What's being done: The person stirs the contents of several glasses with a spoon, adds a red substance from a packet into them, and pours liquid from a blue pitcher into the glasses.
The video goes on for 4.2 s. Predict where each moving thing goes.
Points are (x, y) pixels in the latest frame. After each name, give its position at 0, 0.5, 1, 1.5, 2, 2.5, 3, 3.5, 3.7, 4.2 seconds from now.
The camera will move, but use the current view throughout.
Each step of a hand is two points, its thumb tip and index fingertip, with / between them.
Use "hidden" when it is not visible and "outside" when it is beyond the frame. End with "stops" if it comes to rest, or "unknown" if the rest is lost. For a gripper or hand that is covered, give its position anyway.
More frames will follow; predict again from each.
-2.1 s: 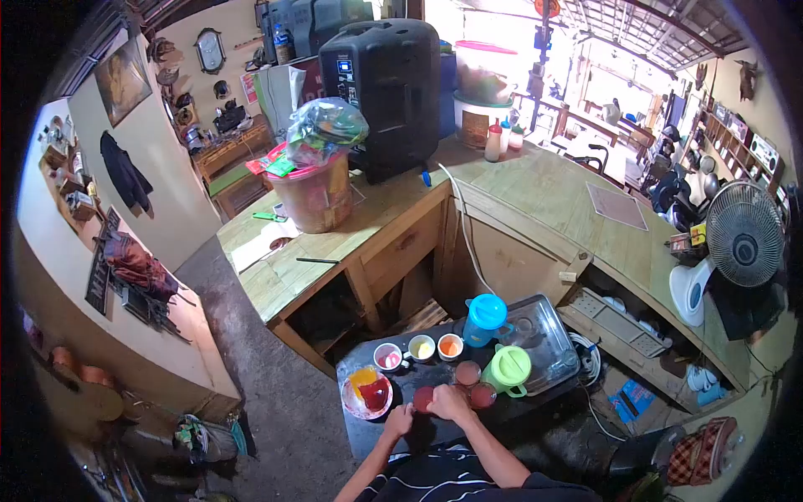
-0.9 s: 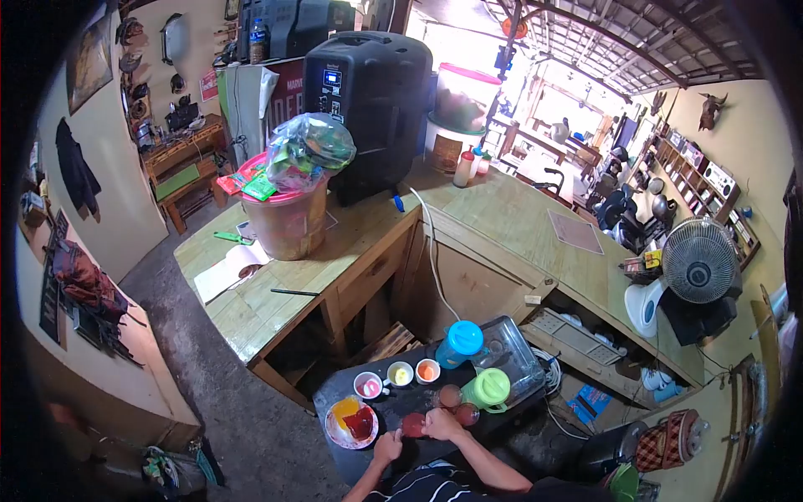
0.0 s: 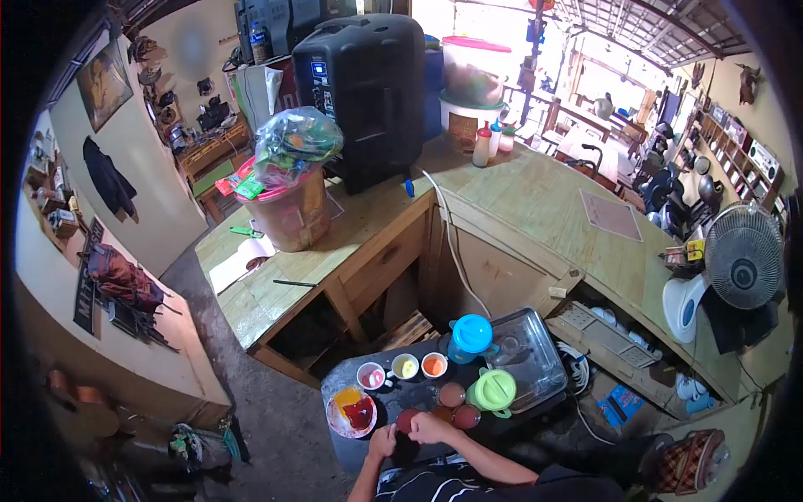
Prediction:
right hand: (412, 435)/(419, 432) (411, 426)/(418, 425) (411, 425)/(419, 423) (411, 424)/(420, 422) (415, 418)/(423, 416) (416, 418)/(422, 416) (416, 432)/(423, 428) (410, 432)/(415, 428) (412, 420)/(420, 417) (416, 426)/(422, 421)

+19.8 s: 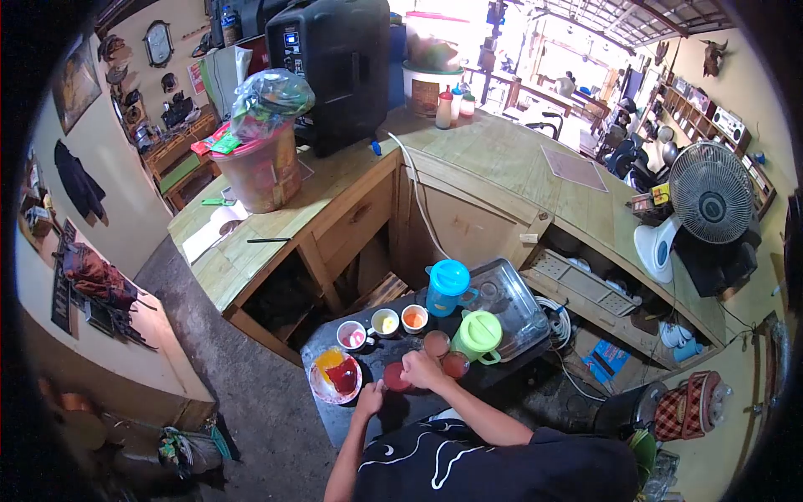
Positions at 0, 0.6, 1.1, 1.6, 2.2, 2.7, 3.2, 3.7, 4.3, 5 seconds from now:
right hand: (404, 371)/(412, 370) (398, 373)/(406, 370) (402, 372)/(412, 368) (403, 375)/(411, 373) (396, 375)/(403, 373) (400, 373)/(406, 370) (404, 381)/(409, 379) (397, 375)/(402, 374) (404, 388)/(410, 385) (406, 384)/(413, 381)

